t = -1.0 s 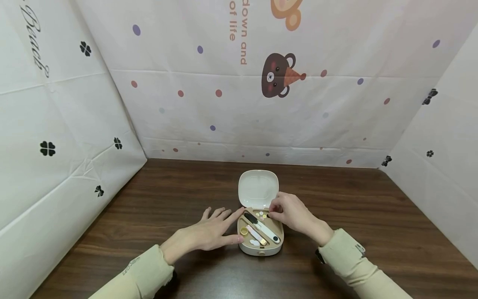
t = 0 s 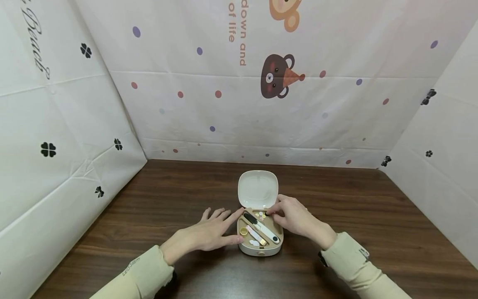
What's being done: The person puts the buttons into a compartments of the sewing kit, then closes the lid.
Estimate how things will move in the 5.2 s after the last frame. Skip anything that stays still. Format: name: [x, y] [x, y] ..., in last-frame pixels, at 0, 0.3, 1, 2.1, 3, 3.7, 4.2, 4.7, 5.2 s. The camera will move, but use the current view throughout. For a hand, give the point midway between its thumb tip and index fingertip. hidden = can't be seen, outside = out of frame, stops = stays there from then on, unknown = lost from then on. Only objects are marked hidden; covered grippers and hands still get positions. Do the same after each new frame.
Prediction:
right hand: [272, 217] [274, 215] [298, 216] [303, 220] [293, 217] [281, 218] [276, 219] [267, 223] [266, 222]

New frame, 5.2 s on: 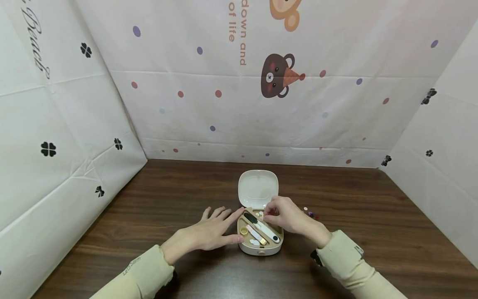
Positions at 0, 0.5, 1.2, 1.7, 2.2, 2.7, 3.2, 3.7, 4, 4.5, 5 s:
right hand: [266, 222] [270, 221] [277, 216] [301, 210] [305, 214] [304, 214] [305, 215] [303, 215] [298, 214] [292, 214] [283, 215]

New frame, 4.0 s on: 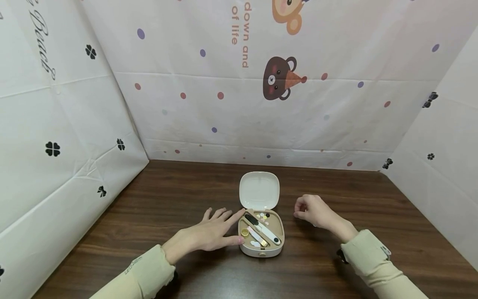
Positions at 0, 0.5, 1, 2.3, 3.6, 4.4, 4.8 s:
right hand: [299, 216] [293, 216] [285, 217] [270, 222] [294, 212] [314, 217] [316, 220]

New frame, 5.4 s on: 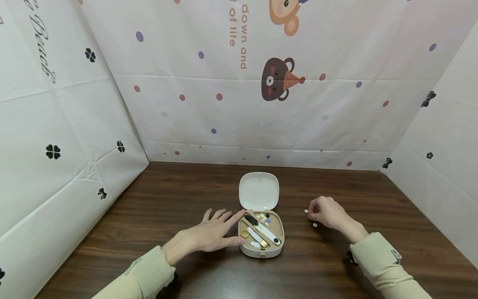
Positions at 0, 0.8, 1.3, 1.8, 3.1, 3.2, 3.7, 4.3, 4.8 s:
black button: [309, 215] hidden hidden hidden [270, 216] stops
right hand: [312, 219] [300, 215] [293, 215] [283, 216] [274, 219] [275, 218] [290, 209] [305, 209] [309, 213]

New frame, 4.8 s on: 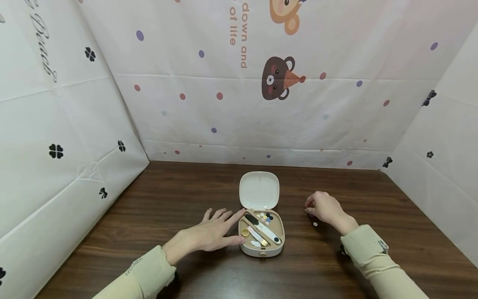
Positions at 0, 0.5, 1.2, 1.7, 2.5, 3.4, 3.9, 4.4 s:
light pink button: [306, 209] [307, 209] [294, 210] [284, 217] [273, 222] [271, 224] stops
right hand: [309, 212] [310, 213] [298, 213] [287, 219] [276, 227] [274, 225] [292, 214] [313, 223]

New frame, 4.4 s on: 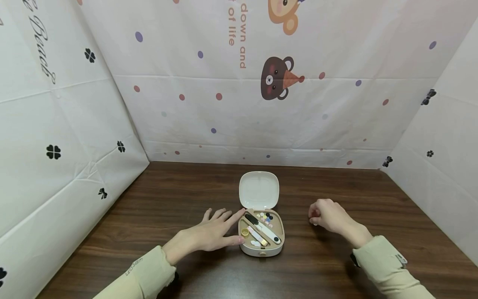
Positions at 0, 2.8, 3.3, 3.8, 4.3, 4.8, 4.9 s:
pinkish white button: [314, 223] [274, 220] stops
right hand: [313, 222] [276, 224] [275, 226] [274, 224] [288, 212] [311, 212] [312, 214]

